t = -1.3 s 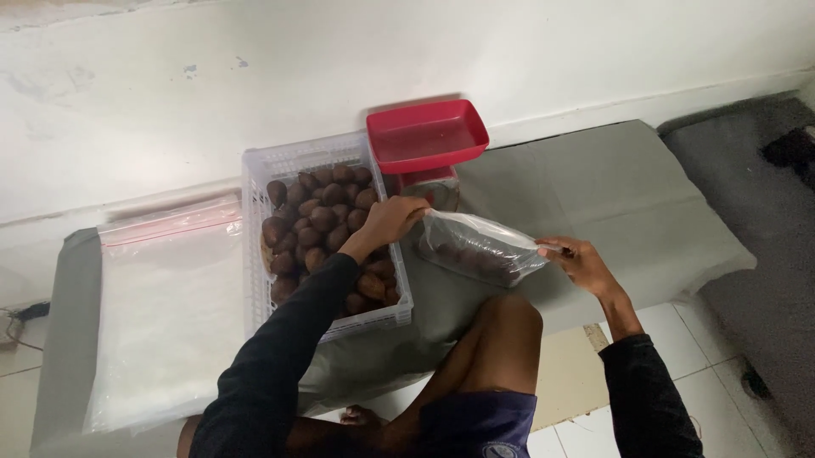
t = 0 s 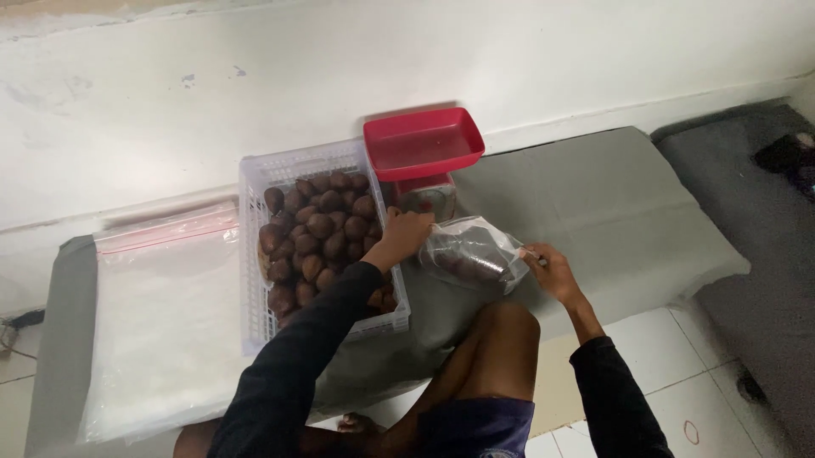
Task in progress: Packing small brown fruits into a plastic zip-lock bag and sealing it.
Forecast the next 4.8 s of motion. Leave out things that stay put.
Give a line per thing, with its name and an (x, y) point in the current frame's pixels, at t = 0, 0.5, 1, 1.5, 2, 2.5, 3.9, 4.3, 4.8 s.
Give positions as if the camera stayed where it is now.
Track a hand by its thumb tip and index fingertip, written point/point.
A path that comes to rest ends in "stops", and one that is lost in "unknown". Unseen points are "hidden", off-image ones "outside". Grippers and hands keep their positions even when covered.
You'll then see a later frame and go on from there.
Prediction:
clear zip-lock bag of brown fruits: (471, 253) (473, 252) (477, 247) (490, 237) (516, 238) (536, 223) (520, 133) (524, 121) (511, 119)
left hand: (426, 228)/(427, 227) (428, 231)/(432, 229) (424, 209)/(419, 212) (429, 205)/(427, 210) (461, 215)/(454, 222) (485, 209)/(480, 214) (480, 110)/(484, 110) (486, 92)/(493, 98) (321, 236)/(330, 220)
right hand: (522, 252)/(523, 247) (516, 252)/(518, 246) (538, 240)/(542, 235) (555, 226)/(556, 220) (580, 215)/(582, 211) (601, 199)/(604, 197) (563, 118)/(559, 113) (560, 131)/(595, 109) (500, 148)/(542, 130)

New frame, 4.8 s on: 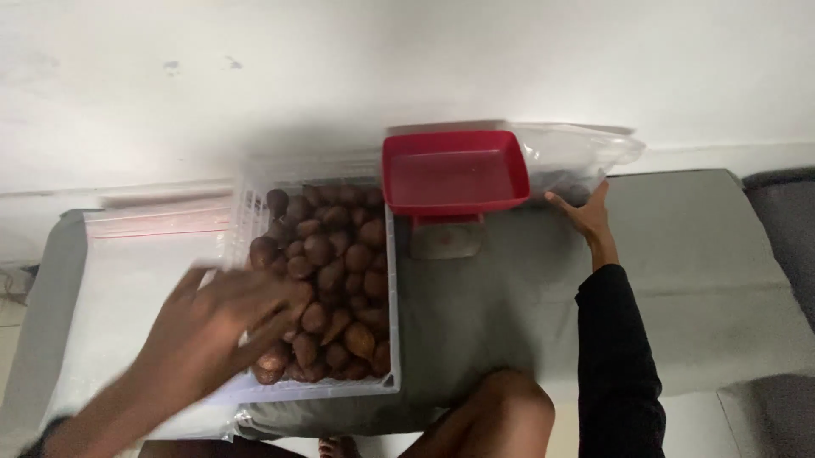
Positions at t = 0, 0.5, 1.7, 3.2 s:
clear zip-lock bag of brown fruits: (568, 163) (548, 161) (502, 202) (502, 202)
left hand: (288, 320)/(301, 301) (266, 432)/(271, 409) (232, 325)/(236, 306) (253, 310)/(260, 303)
right hand: (547, 194)/(605, 173) (515, 203)/(534, 180) (386, 284)/(374, 276) (275, 357)/(302, 318)

